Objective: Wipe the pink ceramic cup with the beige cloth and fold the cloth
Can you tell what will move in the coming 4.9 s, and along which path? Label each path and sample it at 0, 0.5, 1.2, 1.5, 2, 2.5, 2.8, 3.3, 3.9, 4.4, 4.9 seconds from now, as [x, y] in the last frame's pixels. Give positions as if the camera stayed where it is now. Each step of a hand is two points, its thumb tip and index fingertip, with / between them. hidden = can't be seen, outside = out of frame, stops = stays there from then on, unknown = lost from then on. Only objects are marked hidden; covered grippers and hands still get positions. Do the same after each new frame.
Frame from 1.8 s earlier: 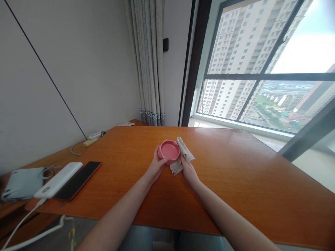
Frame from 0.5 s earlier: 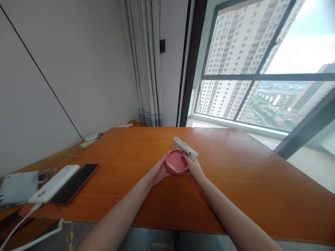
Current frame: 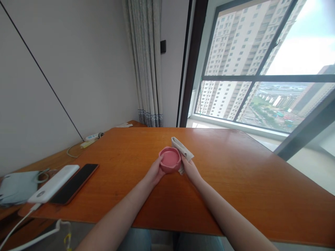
pink ceramic cup: [170, 160] [176, 160] [168, 155] [177, 163] [167, 156] [177, 162] [174, 169] [171, 162] [174, 162] [168, 156] [176, 165]
beige cloth: [182, 151] [187, 150] [181, 153] [186, 149] [182, 153] [186, 149] [180, 153] [181, 149] [183, 154] [178, 163] [185, 160]
left hand: [165, 155]/[168, 153] [170, 161]/[176, 157] [163, 154]/[167, 151] [167, 156]/[177, 157] [161, 152]/[167, 149] [166, 156]/[176, 156] [170, 161]/[172, 158] [165, 155]/[169, 154] [167, 157]/[171, 154] [163, 154]/[163, 152] [162, 153]/[169, 159]
right hand: [182, 153]/[178, 147] [184, 156]/[182, 149] [182, 153]/[179, 147] [184, 156]/[181, 150] [183, 151]/[179, 147] [183, 155]/[179, 148] [178, 157]/[173, 149] [180, 155]/[176, 152] [185, 153]/[181, 152] [179, 154]/[174, 152] [179, 157]/[175, 157]

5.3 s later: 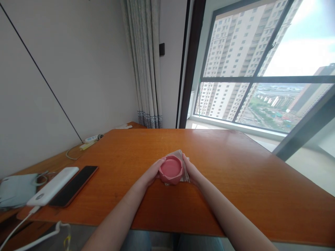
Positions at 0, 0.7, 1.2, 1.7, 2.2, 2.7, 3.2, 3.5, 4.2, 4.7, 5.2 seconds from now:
pink ceramic cup: [171, 170] [172, 162] [170, 173] [166, 161] [170, 173] [171, 168] [173, 165] [170, 173] [173, 165] stops
beige cloth: [181, 165] [183, 163] [180, 175] [179, 174] [179, 172] [181, 166] [182, 167] [179, 175] [182, 165] stops
left hand: [166, 158]/[170, 160] [163, 154]/[172, 157] [165, 160]/[170, 160] [160, 153]/[164, 151] [162, 155]/[172, 161] [165, 158]/[170, 157] [162, 154]/[170, 157] [165, 160]/[170, 160] [164, 155]/[169, 155] [163, 156]/[166, 155] [160, 153]/[168, 156]

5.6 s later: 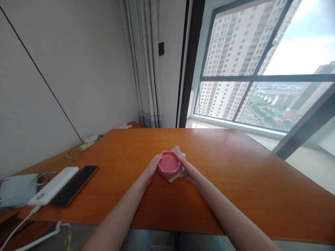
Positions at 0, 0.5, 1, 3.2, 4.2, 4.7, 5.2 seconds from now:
pink ceramic cup: [169, 165] [166, 156] [162, 153] hidden [227, 158] stops
beige cloth: [179, 164] [176, 165] [168, 173] [170, 171] [165, 168] [170, 162] [166, 162]
left hand: [162, 154]/[167, 153] [161, 152]/[161, 151] [156, 151]/[158, 148] [160, 163]/[156, 162] [170, 165]/[168, 164] [152, 151]/[152, 152] [144, 161]/[142, 163]
right hand: [176, 155]/[170, 155] [177, 160]/[172, 158] [173, 166]/[168, 163] unknown

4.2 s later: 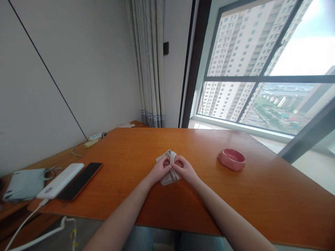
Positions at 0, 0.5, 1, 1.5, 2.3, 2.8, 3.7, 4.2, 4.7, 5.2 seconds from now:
beige cloth: [169, 167] [173, 161] [169, 162] [169, 163] [168, 163] [168, 164] [172, 162] [173, 161] [165, 158] [161, 162]
left hand: [174, 165]/[171, 164] [155, 151]/[155, 151] [148, 160]/[145, 162] [146, 160]/[146, 162] [148, 160]/[146, 162] [145, 156]/[144, 159] [159, 154]/[153, 143] [162, 169]/[163, 156] [147, 147]/[151, 144] [147, 150]/[149, 148]
right hand: [171, 165]/[174, 164] [192, 153]/[193, 154] [190, 162]/[195, 165] [194, 171]/[194, 167] [186, 167]/[188, 168] [184, 167]/[186, 170] [177, 172]/[179, 175] [174, 176]/[171, 165] [167, 179]/[166, 166] [170, 165]/[171, 157]

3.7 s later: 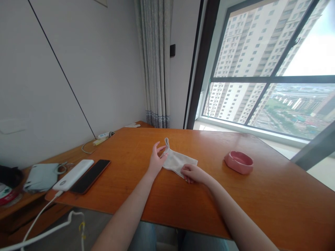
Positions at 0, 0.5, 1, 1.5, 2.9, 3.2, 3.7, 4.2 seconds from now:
beige cloth: [177, 162] [178, 161] [170, 158] [166, 162] [181, 168] [180, 172] [186, 175] [186, 176]
left hand: [165, 154]/[159, 142] [167, 169]/[169, 156] [153, 146]/[156, 143] [153, 150]/[154, 148] [176, 166]/[175, 157] [171, 164]/[171, 162] [181, 172]/[180, 162] [185, 174]/[182, 159]
right hand: [182, 172]/[184, 175] [179, 176]/[176, 165] [172, 178]/[171, 165] [176, 165]/[176, 157] [187, 164]/[189, 160] [189, 163]/[190, 161] [190, 167]/[193, 155] [194, 175]/[195, 169]

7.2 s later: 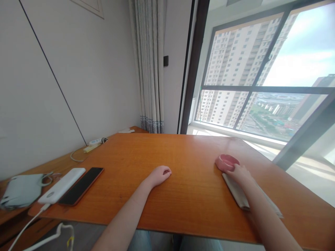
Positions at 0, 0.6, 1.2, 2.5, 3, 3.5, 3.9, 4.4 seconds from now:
pink ceramic cup: [227, 164] [179, 165] [118, 159] stops
beige cloth: [249, 195] [249, 195] [249, 195] [159, 190] [108, 192] [104, 192] stops
left hand: [171, 173]/[172, 176] [177, 180]/[181, 168] [123, 166]/[120, 165] [151, 182]/[154, 176] [100, 183]/[98, 174] [177, 175]/[180, 173] [177, 179]/[182, 177] [177, 178]/[181, 177]
right hand: [224, 167]/[227, 165] [181, 176]/[183, 171] [224, 176]/[228, 166] [171, 183]/[168, 181] [183, 179]/[185, 184] [176, 171]/[174, 167] [177, 174]/[174, 172] [177, 174]/[173, 173]

